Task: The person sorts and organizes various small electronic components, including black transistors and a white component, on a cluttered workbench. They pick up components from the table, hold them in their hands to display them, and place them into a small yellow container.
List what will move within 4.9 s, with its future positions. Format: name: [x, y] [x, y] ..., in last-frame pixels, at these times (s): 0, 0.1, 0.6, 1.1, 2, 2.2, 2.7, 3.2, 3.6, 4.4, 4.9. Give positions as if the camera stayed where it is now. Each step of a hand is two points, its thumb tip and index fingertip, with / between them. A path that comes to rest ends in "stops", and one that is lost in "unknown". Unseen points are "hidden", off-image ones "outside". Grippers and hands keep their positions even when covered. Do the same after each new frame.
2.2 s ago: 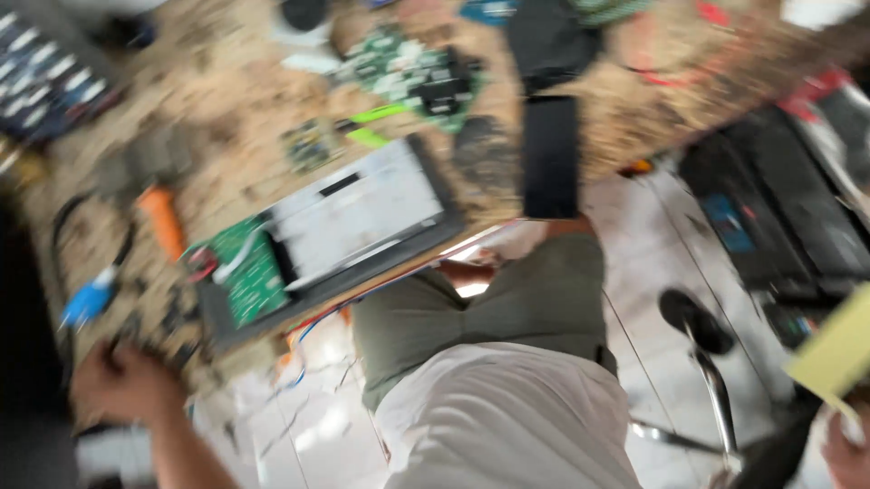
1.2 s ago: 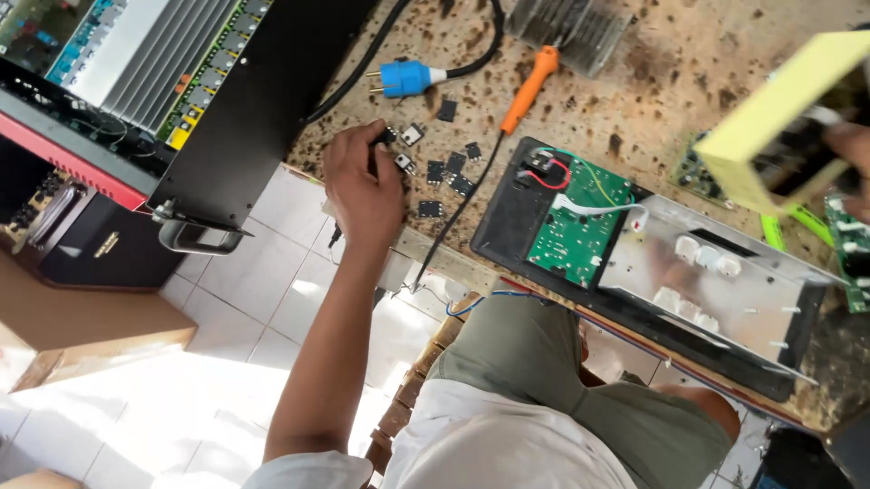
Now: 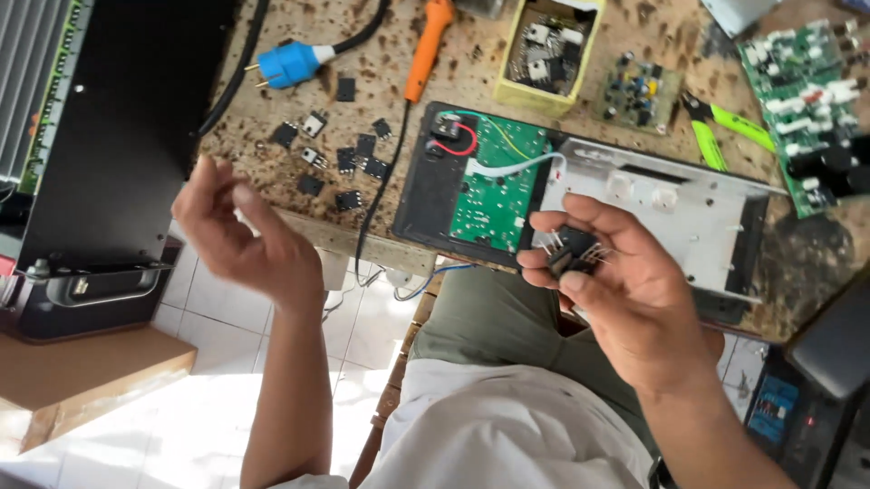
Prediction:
bunch of three black transistors: [571, 250] [571, 265] [576, 356] [581, 448] [581, 476] outside [575, 454] [573, 488] [567, 471] [572, 465] [573, 473]
left hand: [243, 192]/[223, 168] [297, 246]/[297, 222] [539, 332]/[587, 316] [557, 388]/[643, 370] [528, 407]/[645, 385] outside/[654, 430] [522, 390]/[634, 362] [507, 441]/[628, 399] [545, 458]/[627, 366] [551, 433]/[633, 377] [553, 435]/[637, 380]
right hand: [572, 281]/[571, 208] [573, 295]/[571, 225] [576, 435]/[543, 369] outside/[638, 451] outside/[621, 487] outside/[618, 484] outside outside outside/[592, 469] outside/[583, 462] [621, 488]/[607, 454]

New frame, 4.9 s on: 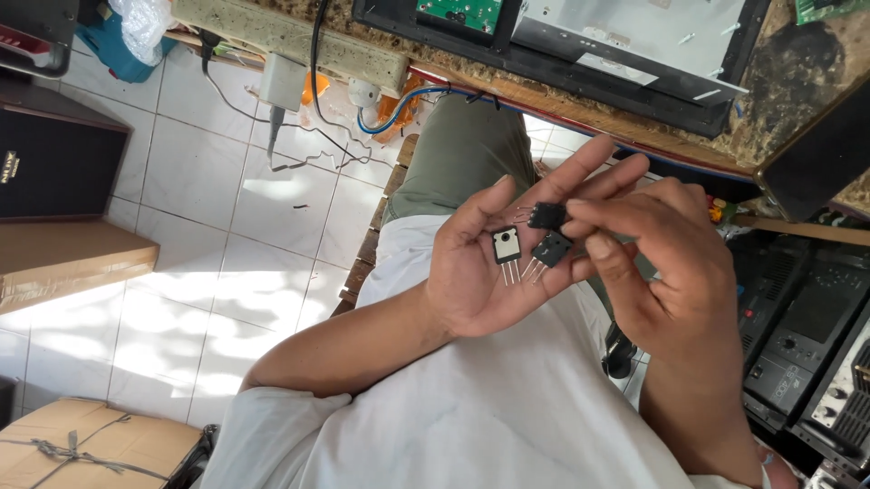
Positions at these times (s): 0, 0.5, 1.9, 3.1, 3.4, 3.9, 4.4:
bunch of three black transistors: [536, 236] [521, 232] [488, 216] [492, 216] [493, 220] [488, 214] [497, 217]
left hand: [518, 180]/[611, 146] [486, 184]/[593, 130] [449, 162]/[558, 96] [429, 149]/[542, 92] [434, 150]/[545, 96] [418, 160]/[549, 116] [412, 143]/[548, 90]
right hand: [584, 241]/[573, 211] [545, 261]/[568, 219] [518, 237]/[528, 200] [541, 246]/[544, 221] [516, 270]/[524, 231] [479, 233]/[488, 219] [526, 267]/[547, 243]

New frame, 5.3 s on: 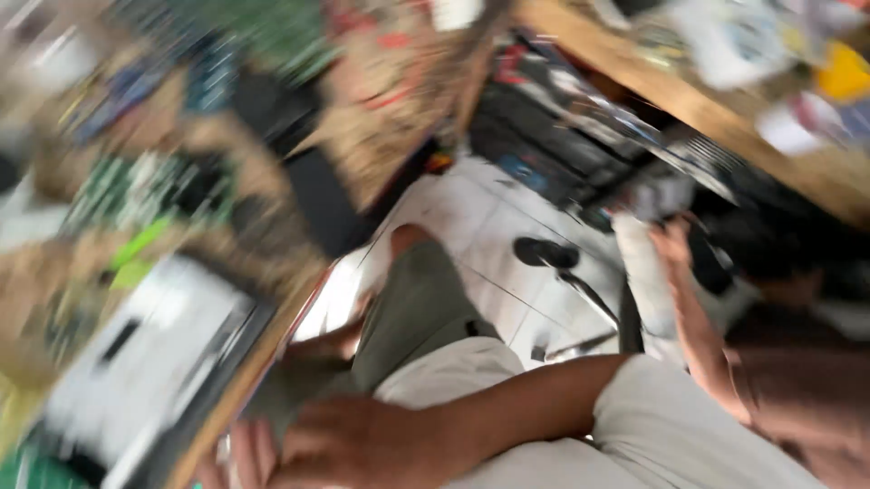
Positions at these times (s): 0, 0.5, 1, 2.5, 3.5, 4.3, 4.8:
bunch of three black transistors: hidden hidden hidden [255, 447] [191, 488] outside outside

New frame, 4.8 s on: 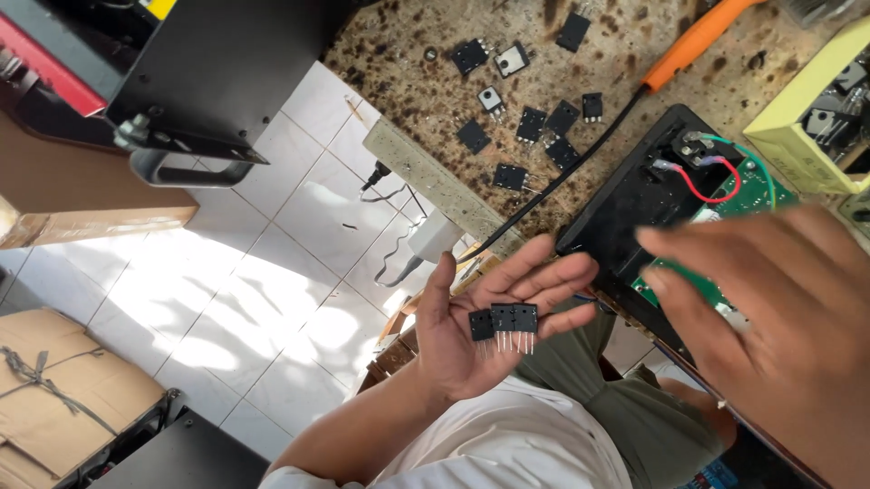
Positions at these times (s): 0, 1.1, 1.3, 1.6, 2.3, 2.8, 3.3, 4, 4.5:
bunch of three black transistors: [504, 319] [491, 345] [486, 340] [474, 333] [471, 289] stops
black transistor: [510, 177] [558, 304] [572, 279] [643, 113] [618, 73] [460, 95] stops
left hand: [448, 261]/[550, 245] [432, 280]/[549, 249] [429, 276]/[544, 250] [423, 269]/[525, 248] [422, 229]/[517, 214] [424, 228]/[519, 211] stops
right hand: [656, 269]/[655, 228] [560, 313]/[562, 287] [576, 289]/[583, 257] [647, 135]/[658, 68] [628, 75]/[618, 46] [511, 42]/[483, 31] outside [590, 111]/[584, 72] [613, 102]/[602, 82]

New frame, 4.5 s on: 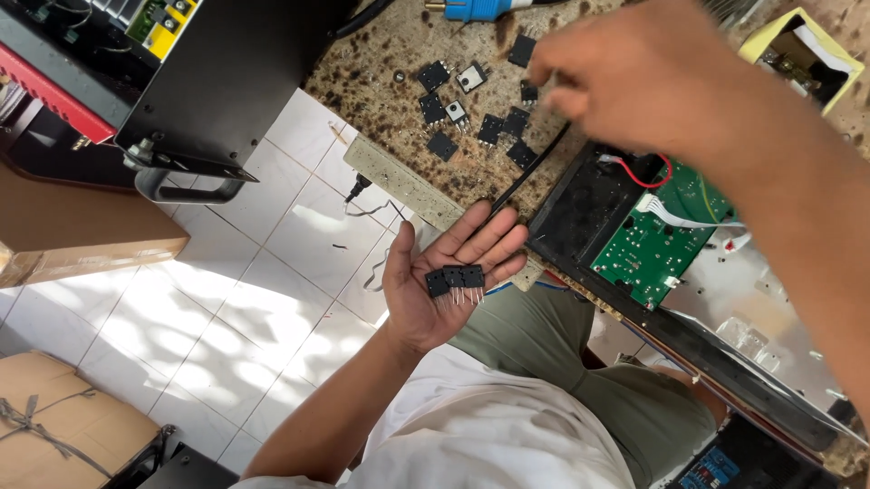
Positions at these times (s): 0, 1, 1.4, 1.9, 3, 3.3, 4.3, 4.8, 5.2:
bunch of three black transistors: [454, 278] [455, 281] [453, 284] [470, 336] [602, 436] [602, 418] [586, 396] [613, 447] [626, 448]
black transistor: hidden hidden [778, 102] [777, 267] [685, 400] [668, 371] [629, 384] [634, 427] [661, 450]
left hand: [405, 225]/[487, 210] [405, 230]/[485, 210] [402, 231]/[481, 210] [408, 273]/[506, 242] [566, 356]/[675, 354] [567, 341]/[672, 343] [543, 327]/[651, 312] [574, 371]/[685, 378] [598, 370]/[705, 391]
right hand: [562, 105]/[552, 89] [764, 116]/[769, 86] [812, 93]/[814, 97] [837, 258]/[852, 270] [734, 421]/[737, 414] [711, 392]/[708, 398] [624, 422]/[621, 432] [634, 446]/[662, 425] [641, 461]/[674, 441]

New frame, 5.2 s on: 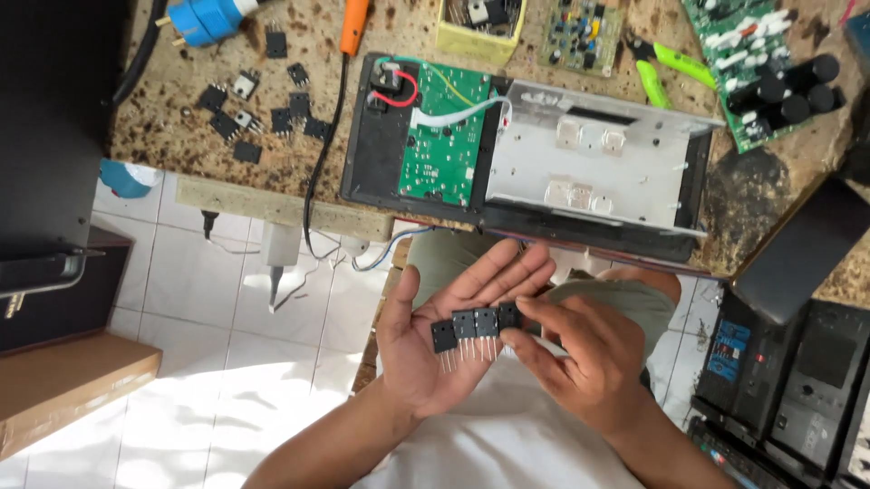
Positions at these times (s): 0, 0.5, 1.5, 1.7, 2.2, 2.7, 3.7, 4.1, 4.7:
bunch of three black transistors: [465, 326] [390, 248] [383, 208] stops
black transistor: [507, 316] [435, 232] [423, 196] stops
left hand: [411, 271]/[513, 248] [319, 210]/[426, 164] [319, 186]/[405, 140] [321, 186]/[406, 140] stops
right hand: [509, 336]/[527, 306] [617, 97]/[611, 86] outside outside [488, 47]/[479, 17] [491, 54]/[480, 16] [470, 23]/[472, 21] [486, 2]/[486, 11] outside

